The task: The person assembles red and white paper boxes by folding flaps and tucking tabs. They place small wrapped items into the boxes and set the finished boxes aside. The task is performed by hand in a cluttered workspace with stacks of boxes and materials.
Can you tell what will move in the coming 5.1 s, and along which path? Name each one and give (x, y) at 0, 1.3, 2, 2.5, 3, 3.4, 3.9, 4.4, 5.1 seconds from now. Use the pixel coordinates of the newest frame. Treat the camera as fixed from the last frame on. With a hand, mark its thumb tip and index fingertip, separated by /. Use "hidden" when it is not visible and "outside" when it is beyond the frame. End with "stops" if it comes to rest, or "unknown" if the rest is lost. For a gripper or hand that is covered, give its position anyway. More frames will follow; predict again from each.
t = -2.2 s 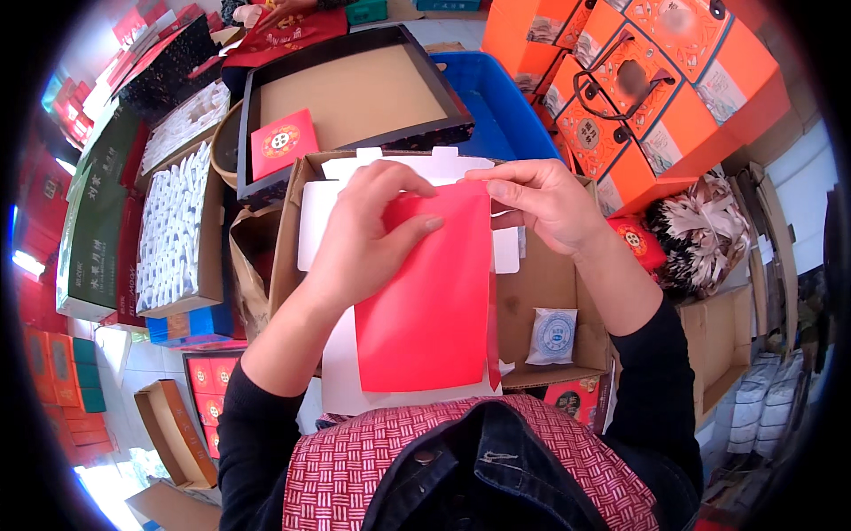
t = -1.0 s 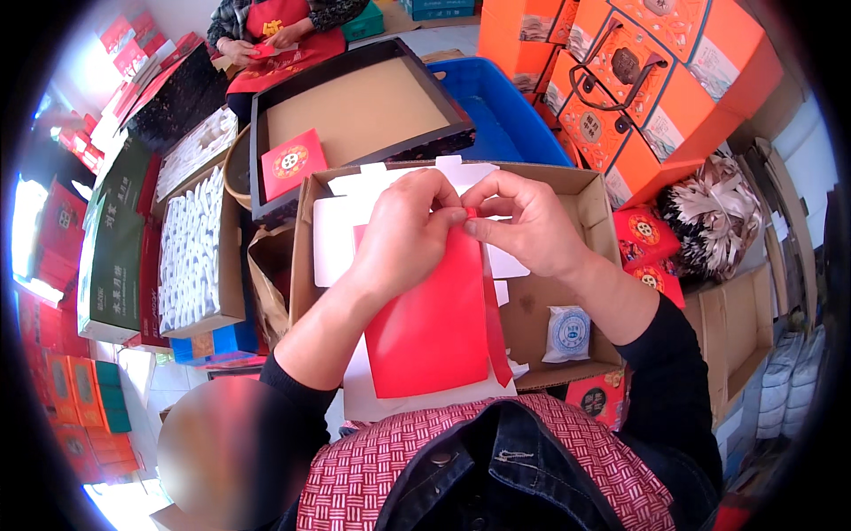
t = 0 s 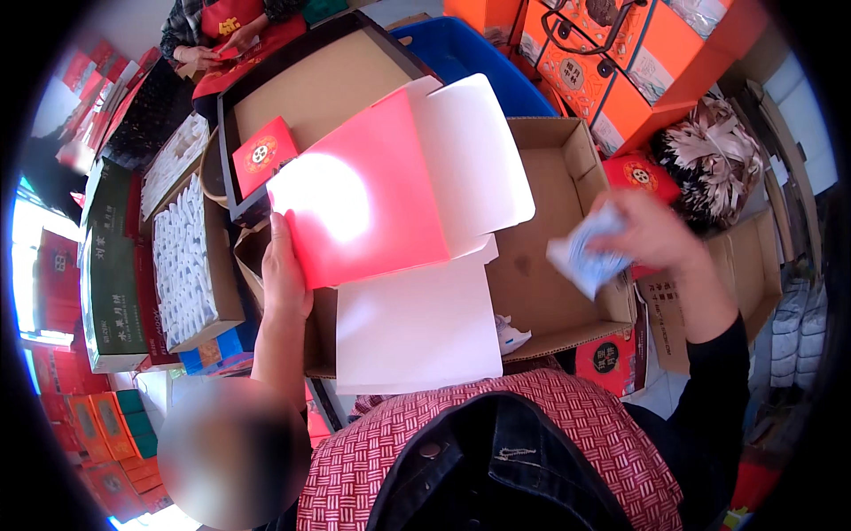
red paper box: (366, 199) (401, 258) (416, 285) (403, 281) (402, 277) (401, 281) (420, 283) (410, 289) (415, 290)
left hand: (271, 215)/(305, 213) (361, 245)/(309, 187) (346, 213)/(360, 210) (344, 226)/(321, 204) (352, 233)/(308, 190) (357, 236)/(314, 188) (340, 232)/(341, 218) (361, 238)/(352, 228) (327, 209)/(374, 209)
right hand: (593, 245)/(594, 223) (449, 246)/(465, 156) (445, 199)/(434, 188) (383, 163)/(380, 176) (380, 190)/(354, 185) (384, 193)/(360, 186) (426, 133)/(412, 140) (471, 214)/(474, 201) (458, 198)/(442, 208)

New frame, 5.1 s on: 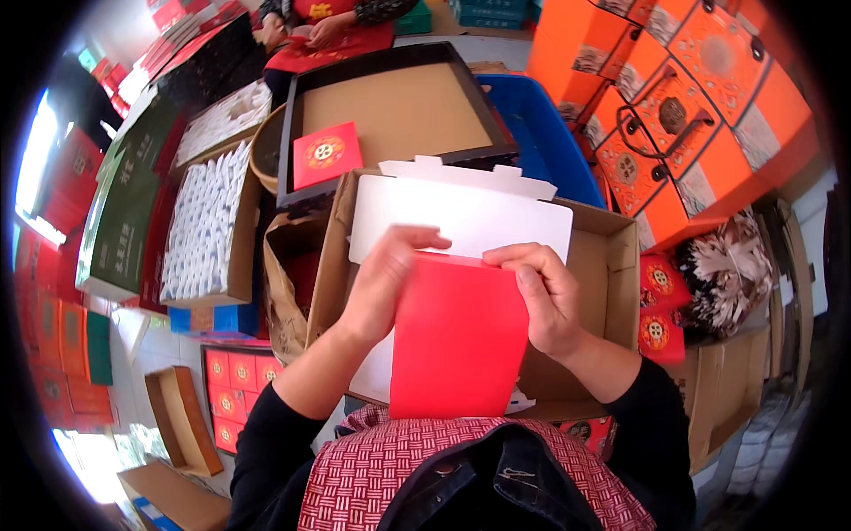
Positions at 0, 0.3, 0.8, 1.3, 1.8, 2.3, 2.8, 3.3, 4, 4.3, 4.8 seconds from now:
red paper box: (459, 336) (460, 323) (475, 27) (405, 119) (393, 133) stops
red and white paper box blank: (461, 219) (461, 219) (461, 219) (461, 219) (405, 251) (402, 353) (408, 385) (426, 369) (428, 339) (401, 353) (392, 356)
left hand: (405, 238)/(441, 251) (432, 231)/(441, 234) (482, 320)/(480, 288) (485, 332)/(481, 297) (455, 305)/(459, 286) (377, 421)/(387, 363) (375, 420)/(378, 374) (377, 415)/(377, 371) (369, 411)/(382, 371) (366, 414)/(379, 367) (370, 398)/(372, 380)
right hand: (523, 268)/(505, 271) (532, 270)/(510, 241) (492, 87)/(492, 76) (425, 127)/(432, 142) (458, 106)/(458, 108) (508, 420)/(498, 377) (491, 428)/(495, 395) (499, 422)/(498, 395) (495, 418)/(490, 398) (499, 412)/(493, 397) (500, 405)/(504, 399)

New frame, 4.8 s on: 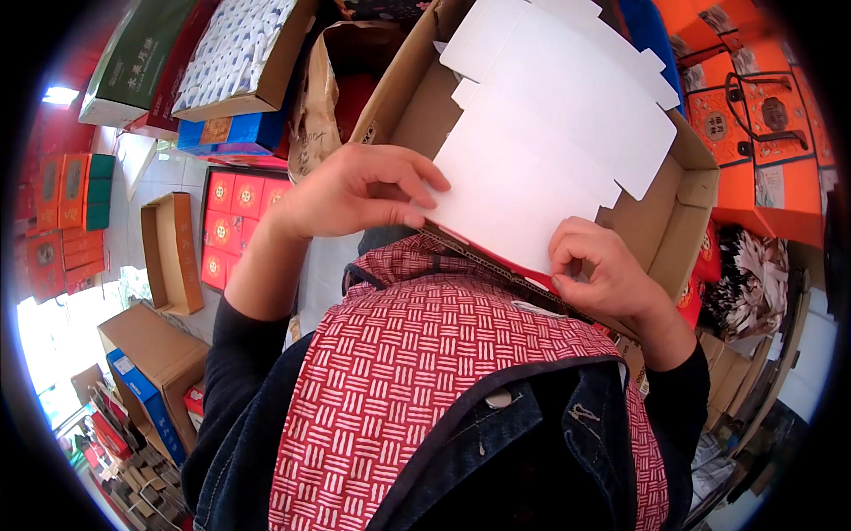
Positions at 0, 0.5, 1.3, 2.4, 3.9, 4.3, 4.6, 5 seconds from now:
red and white paper box blank: (543, 139) (550, 131) (549, 131) (549, 139) (555, 202) (555, 213) stops
left hand: (419, 226)/(427, 204) (420, 186)/(417, 188) (425, 203)/(430, 189) (451, 210)/(451, 154) (522, 152)/(523, 142) (524, 157)/(514, 118) (519, 176)/(509, 129) (517, 182)/(506, 137)
right hand: (559, 281)/(567, 275) (542, 278)/(545, 261) (522, 247)/(531, 254) (490, 256)/(509, 254) (632, 120)/(580, 123) (594, 137)/(558, 108) (589, 148)/(554, 102) (581, 163)/(551, 130)

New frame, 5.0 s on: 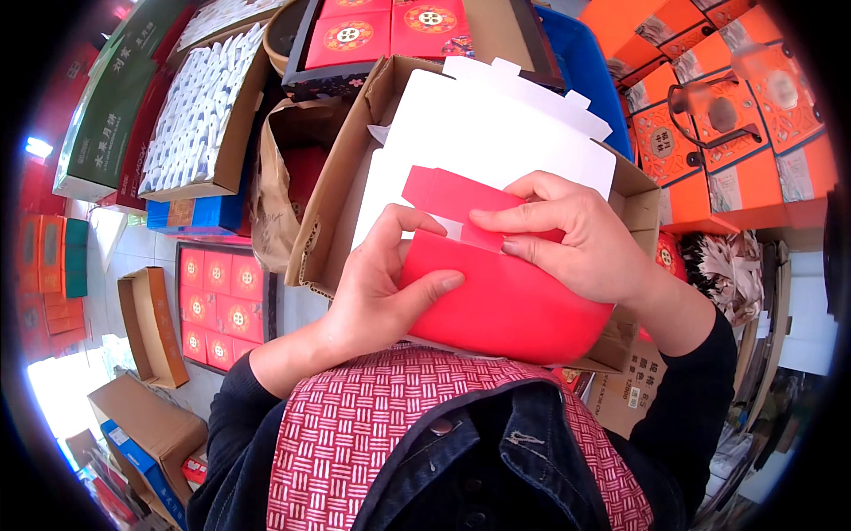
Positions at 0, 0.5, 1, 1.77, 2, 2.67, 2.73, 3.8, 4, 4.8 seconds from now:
red and white paper box blank: (505, 281) (503, 282) (495, 280) (495, 276) (492, 277) (482, 279) (483, 279) (500, 120) (477, 135) (453, 149)
left hand: (452, 274)/(438, 232) (452, 267)/(437, 223) (456, 272)/(462, 255) (449, 275)/(458, 255) (445, 269)/(454, 254) (435, 241)/(448, 233) (434, 241)/(447, 233) (541, 312)/(538, 302) (493, 235)/(497, 230) (472, 222)/(484, 208)
right hand: (513, 242)/(480, 217) (519, 246)/(484, 217) (518, 246)/(486, 221) (525, 259)/(490, 226) (522, 265)/(487, 218) (516, 262)/(475, 226) (515, 262)/(474, 226) (552, 201)/(583, 133) (520, 217)/(548, 150) (519, 204)/(524, 158)

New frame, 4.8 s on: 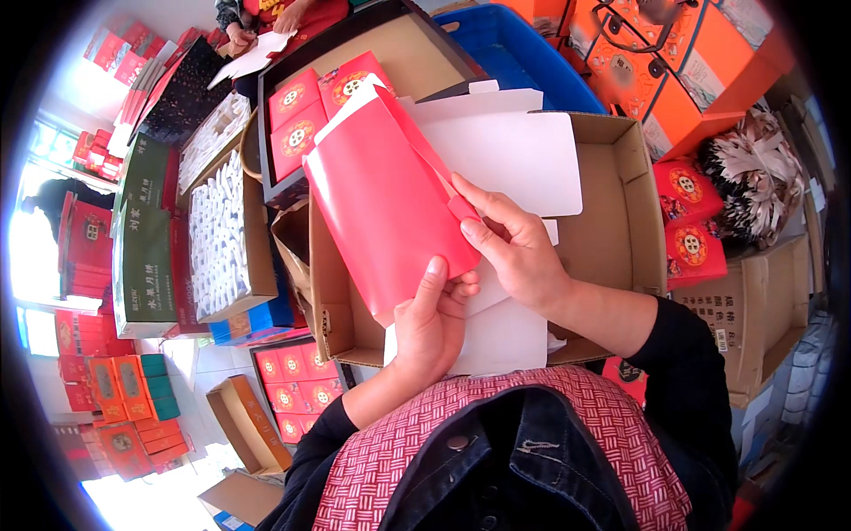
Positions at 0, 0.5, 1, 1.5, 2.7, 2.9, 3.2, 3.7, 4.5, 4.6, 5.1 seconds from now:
red and white paper box blank: (388, 206) (378, 206) (376, 211) (367, 211) (444, 248) (451, 254) (453, 255) (459, 258) stops
left hand: (432, 259)/(444, 239) (444, 261)/(442, 235) (452, 265)/(448, 236) (448, 271)/(445, 241) (372, 188)/(362, 146) (367, 179)/(384, 157) (380, 184)/(386, 165) (391, 179)/(362, 147) (398, 184)/(373, 135) (396, 186)/(373, 136) (387, 185)/(384, 161)
right hand: (467, 223)/(457, 178) (464, 245)/(452, 197) (466, 245)/(451, 205) (458, 266)/(447, 214) (487, 157)/(469, 110) (493, 151)/(467, 141) (506, 122)/(492, 131) (421, 152)/(404, 144) (433, 151)/(398, 139) (436, 150)/(401, 138) (460, 124)/(440, 125)

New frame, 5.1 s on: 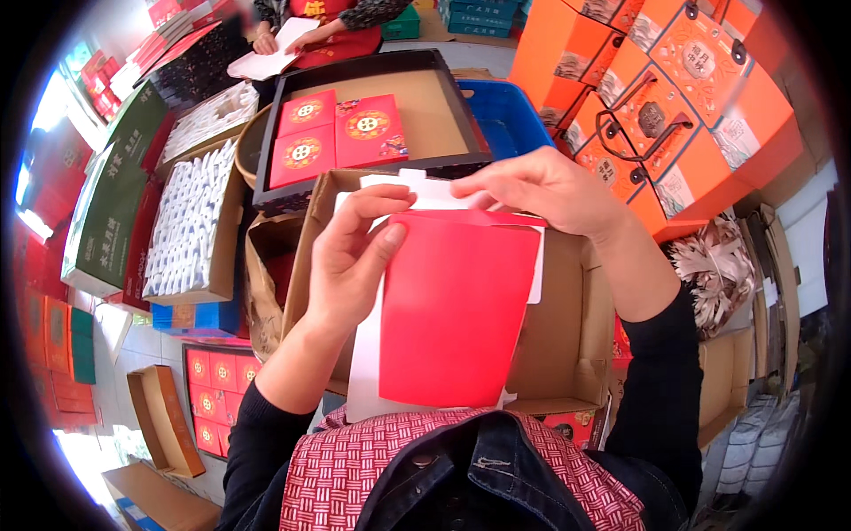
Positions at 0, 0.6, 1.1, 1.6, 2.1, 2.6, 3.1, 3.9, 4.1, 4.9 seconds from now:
red and white paper box blank: (455, 308) (451, 311) (448, 311) (445, 312) (440, 312) (422, 249) (415, 323) (415, 323) (415, 323) (422, 303)
small white and blue wrapped packet: hidden hidden hidden hidden hidden hidden (199, 264) (187, 224) (396, 278) (473, 297)
left hand: (402, 229)/(407, 207) (401, 226)/(403, 215) (422, 238)/(414, 219) (437, 248)/(431, 227) (423, 236)/(415, 221) (356, 191)/(349, 194) (202, 264)/(200, 264) (169, 239)/(170, 241) (334, 283)/(336, 270) (364, 372)/(397, 263)
right hand: (481, 196)/(460, 191) (508, 223)/(492, 211) (526, 225)/(511, 207) (509, 219)/(508, 223) (511, 234)/(502, 228) (501, 276)/(494, 223) (534, 232)/(523, 211) (529, 258)/(523, 236) (499, 322)/(491, 243) (536, 311)/(544, 324)

